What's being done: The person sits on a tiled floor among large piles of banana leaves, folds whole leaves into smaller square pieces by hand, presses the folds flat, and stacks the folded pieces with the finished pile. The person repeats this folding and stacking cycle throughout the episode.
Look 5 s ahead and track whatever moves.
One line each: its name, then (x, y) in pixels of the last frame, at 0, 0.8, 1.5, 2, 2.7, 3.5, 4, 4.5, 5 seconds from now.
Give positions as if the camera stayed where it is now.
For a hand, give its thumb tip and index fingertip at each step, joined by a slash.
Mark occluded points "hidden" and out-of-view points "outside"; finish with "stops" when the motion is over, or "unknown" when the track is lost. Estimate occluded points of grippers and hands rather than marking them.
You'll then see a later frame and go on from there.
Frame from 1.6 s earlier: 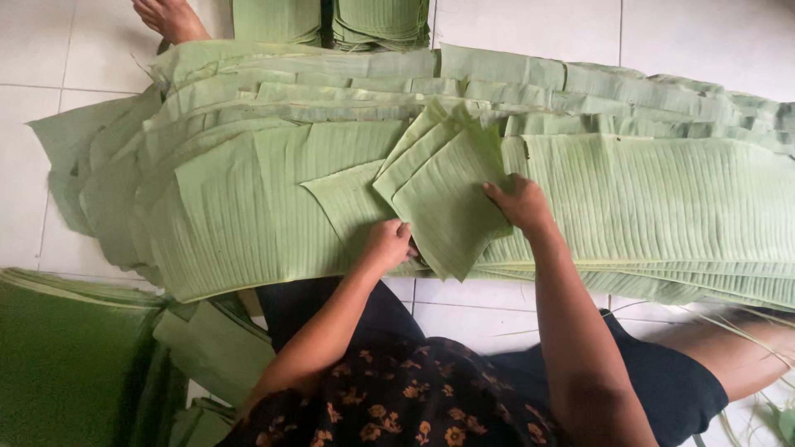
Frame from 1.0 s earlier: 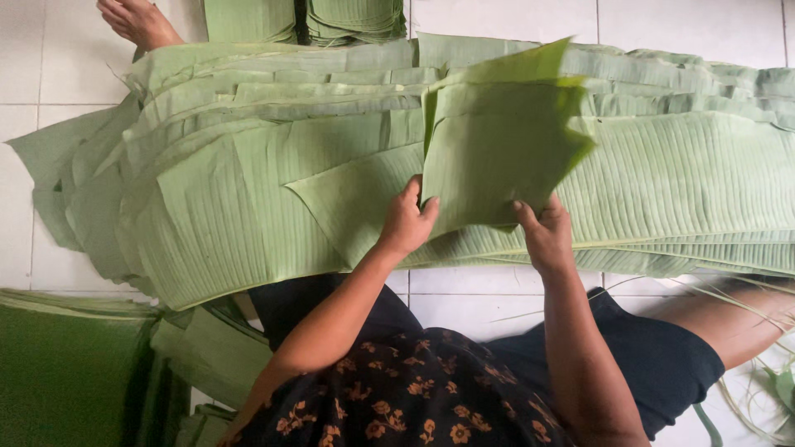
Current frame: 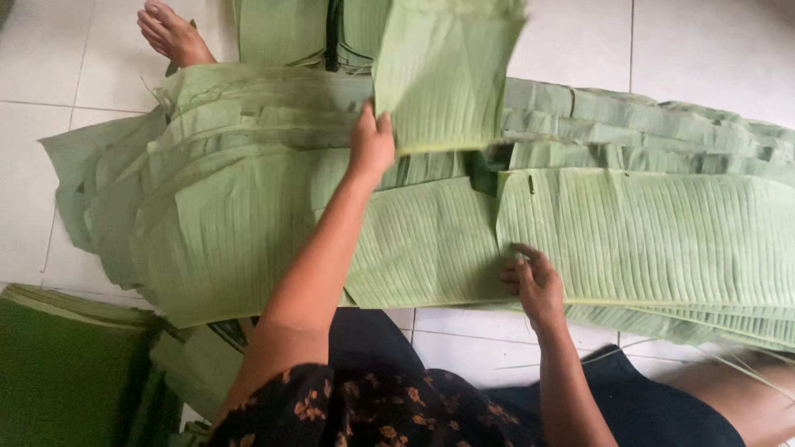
bundle of banana leaf squares: (445, 75) (385, 5) (378, 3) outside (491, 19) (484, 67) stops
long pale banana leaf: (621, 238) (621, 238) (621, 238) (621, 238) (621, 238) (628, 259) (597, 259) (602, 211) (616, 244)
left hand: (386, 109)/(382, 96) (340, 43)/(349, 41) (321, 22)/(321, 23) outside (456, 43)/(448, 48) (405, 295)/(426, 267) (424, 258)/(432, 231) (454, 236)/(464, 216) (454, 236)/(454, 207)
right hand: (521, 261)/(517, 247) (491, 316)/(483, 320) (505, 318)/(491, 321) (501, 316)/(486, 315) (494, 328)/(479, 330) (497, 309)/(485, 302) (485, 268)/(460, 279) (514, 251)/(507, 244) (532, 309)/(525, 301)

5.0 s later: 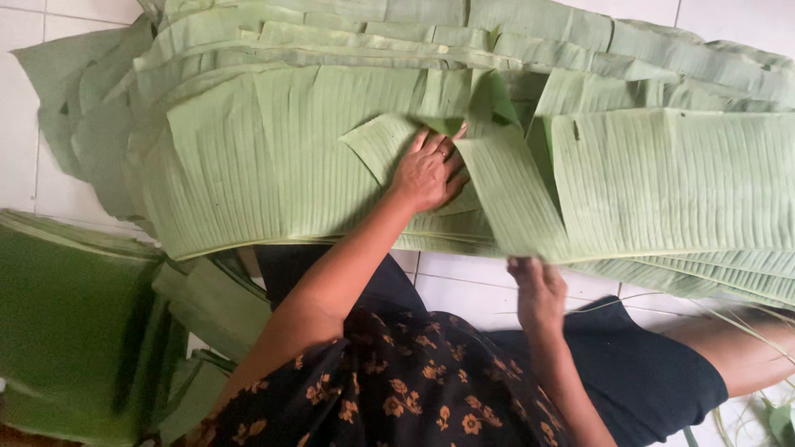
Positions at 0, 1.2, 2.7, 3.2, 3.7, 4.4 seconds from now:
long pale banana leaf: (658, 184) (666, 171) (600, 144) (617, 165) (641, 195) (549, 130)
tapered banana leaf strip: (512, 192) (205, 204) (212, 305) stops
stack of torn banana leaf squares: (397, 155) (430, 152) (430, 152) (414, 153) (437, 143) (364, 147)
left hand: (466, 180)/(468, 150) (258, 233)/(238, 208) (471, 179)/(485, 158) (467, 179)/(472, 145) (460, 162)/(465, 137) (469, 180)/(482, 163)
right hand: (540, 257)/(533, 250) (593, 236)/(584, 244) (532, 192)/(526, 192) (535, 225)/(524, 225) (573, 277)/(567, 305) (505, 204)/(498, 203)

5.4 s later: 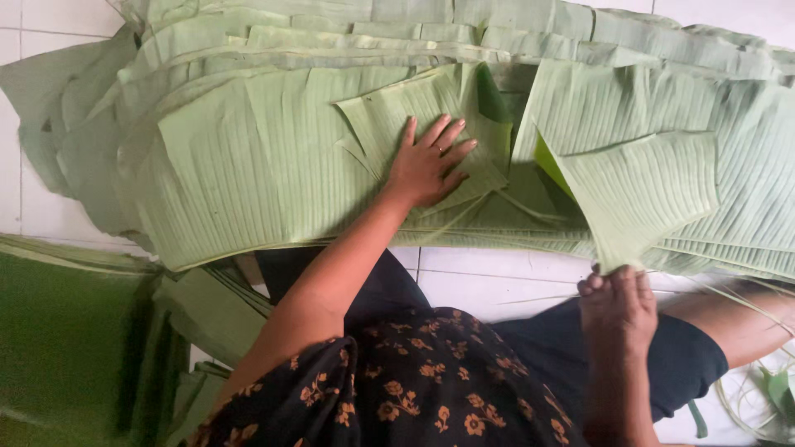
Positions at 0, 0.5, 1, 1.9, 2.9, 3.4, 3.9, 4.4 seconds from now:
long pale banana leaf: (640, 192) (503, 143) (499, 136) (534, 182) (426, 143) hidden hidden hidden
stack of torn banana leaf squares: (422, 137) (354, 131) (354, 131) (415, 128) (418, 125) (422, 137) (421, 139) (427, 142)
narrow banana leaf sliver: hidden hidden hidden hidden (483, 160) (561, 202) (504, 206) hidden
left hand: (464, 176)/(468, 144) (411, 120)/(406, 95) (465, 173)/(477, 152) (439, 149)/(444, 129) (457, 171)/(466, 152) (453, 167)/(457, 136) (455, 163)/(458, 130) (415, 148)/(402, 124)
right hand: (610, 267)/(603, 262) (431, 222)/(430, 225) (521, 181)/(515, 181) (525, 253)/(515, 254) (485, 172)/(486, 172) (549, 239)/(543, 243) (507, 243)/(502, 246) (786, 309)/(782, 295)

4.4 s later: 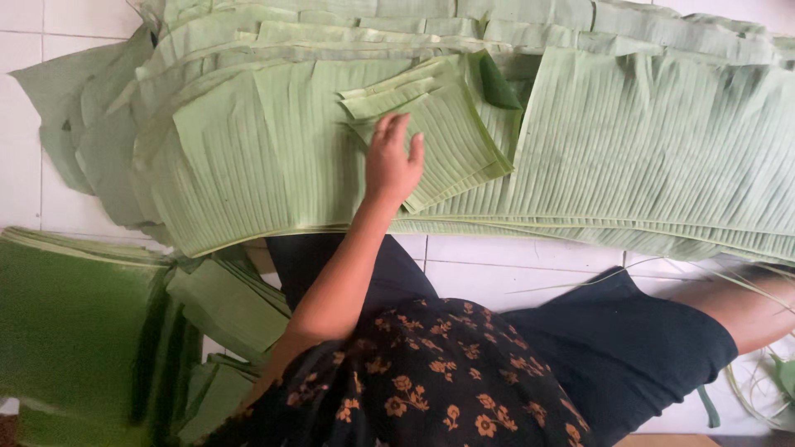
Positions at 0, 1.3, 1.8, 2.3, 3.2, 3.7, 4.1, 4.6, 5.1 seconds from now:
stack of torn banana leaf squares: (432, 130) (458, 165) (516, 75) outside outside stops
broad green banana leaf: (286, 149) (286, 149) (286, 149) (286, 149) (286, 149) (480, 132) (628, 118) (636, 115) (646, 131)
left hand: (420, 138)/(407, 115) (415, 165)/(417, 141) (452, 188)/(441, 162) (454, 224)/(459, 191) (459, 207)/(457, 198) (420, 191)/(437, 165) (469, 195)/(484, 170) (492, 179)/(502, 163) (488, 184)/(492, 171)
right hand: (792, 289)/(788, 276) (486, 179)/(491, 162) (555, 137)/(554, 138) outside (495, 246)/(479, 246) (710, 190)/(708, 189) (682, 205)/(691, 192) (525, 184)/(518, 191) (518, 223)/(508, 221)

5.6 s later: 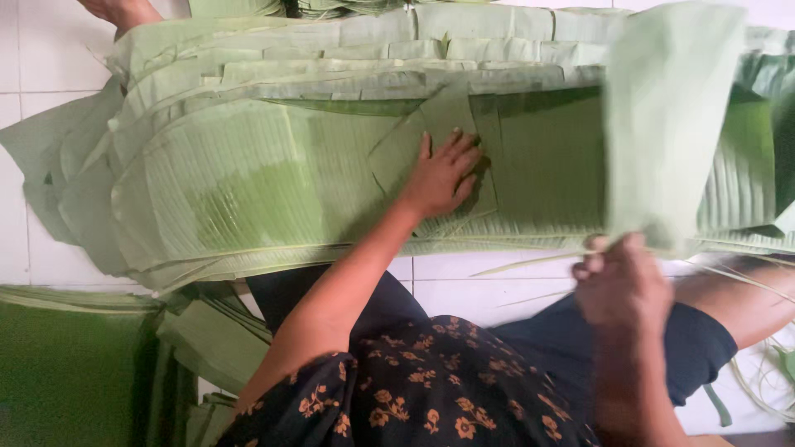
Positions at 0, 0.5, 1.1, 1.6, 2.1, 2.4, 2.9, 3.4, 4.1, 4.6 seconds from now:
broad green banana leaf: (665, 130) (518, 124) (516, 124) (587, 136) (487, 159) (435, 148) (437, 144) (415, 140) (353, 145) (353, 145)
banana leaf strip with dark tip: hidden hidden hidden hidden hidden hidden hidden (523, 132) (454, 162) (193, 160)
long ribbed banana leaf: (755, 162) (755, 162) (755, 162) (755, 162) (755, 162) (755, 162) (755, 162) (755, 162) (755, 162) (637, 162)
left hand: (472, 176)/(477, 146) (460, 169)/(471, 136) (463, 181)/(482, 166) (473, 185)/(487, 164) (409, 107)/(396, 68) (452, 168)/(462, 138) (454, 174)/(467, 155) (462, 180)/(472, 157) (451, 141)/(453, 142) (206, 167)/(185, 150)
right hand: (632, 237)/(618, 247) (420, 250)/(415, 252) (556, 212)/(547, 205) (595, 213)/(592, 208) (443, 254)/(433, 270) (434, 258)/(428, 268) (538, 220)/(547, 206) (554, 196)/(549, 211) (475, 252)/(465, 251) (525, 246)/(509, 254)

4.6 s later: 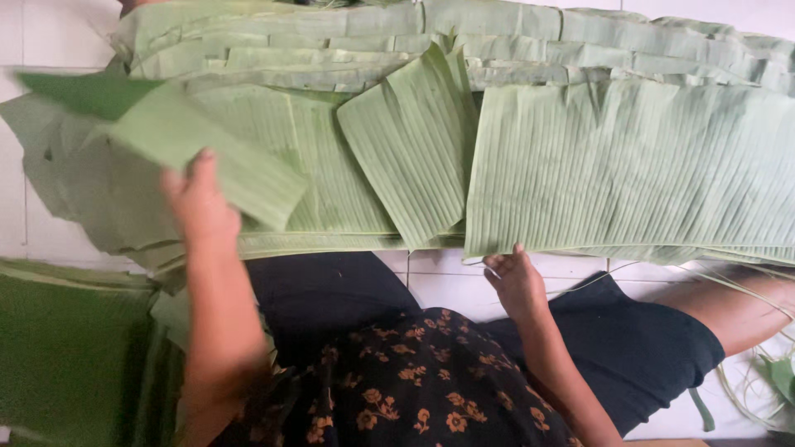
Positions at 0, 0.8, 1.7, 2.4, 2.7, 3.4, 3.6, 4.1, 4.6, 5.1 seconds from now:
banana leaf strip with dark tip: (193, 143) (198, 334) stops
long ribbed banana leaf: (634, 168) (598, 153) (522, 117) (525, 117) (585, 98) (493, 137) (491, 129) (487, 139) (548, 122) (609, 133)
left hand: (206, 151)/(186, 132) (151, 307)/(101, 299) (450, 166)/(462, 135) (475, 191)/(488, 175) (478, 191)/(495, 163) (460, 147)/(465, 109) (458, 163)/(470, 131) (460, 168)/(476, 143) (478, 187)/(492, 173) (459, 146)/(462, 122)
right hand: (521, 246)/(504, 252) (559, 219)/(543, 224) (442, 281)/(439, 284) (526, 180)/(518, 184) (562, 200)/(559, 203) (420, 248)/(420, 258) (430, 263)/(429, 272) (561, 253)/(561, 236) (554, 196)/(545, 201) (562, 249)/(556, 252)

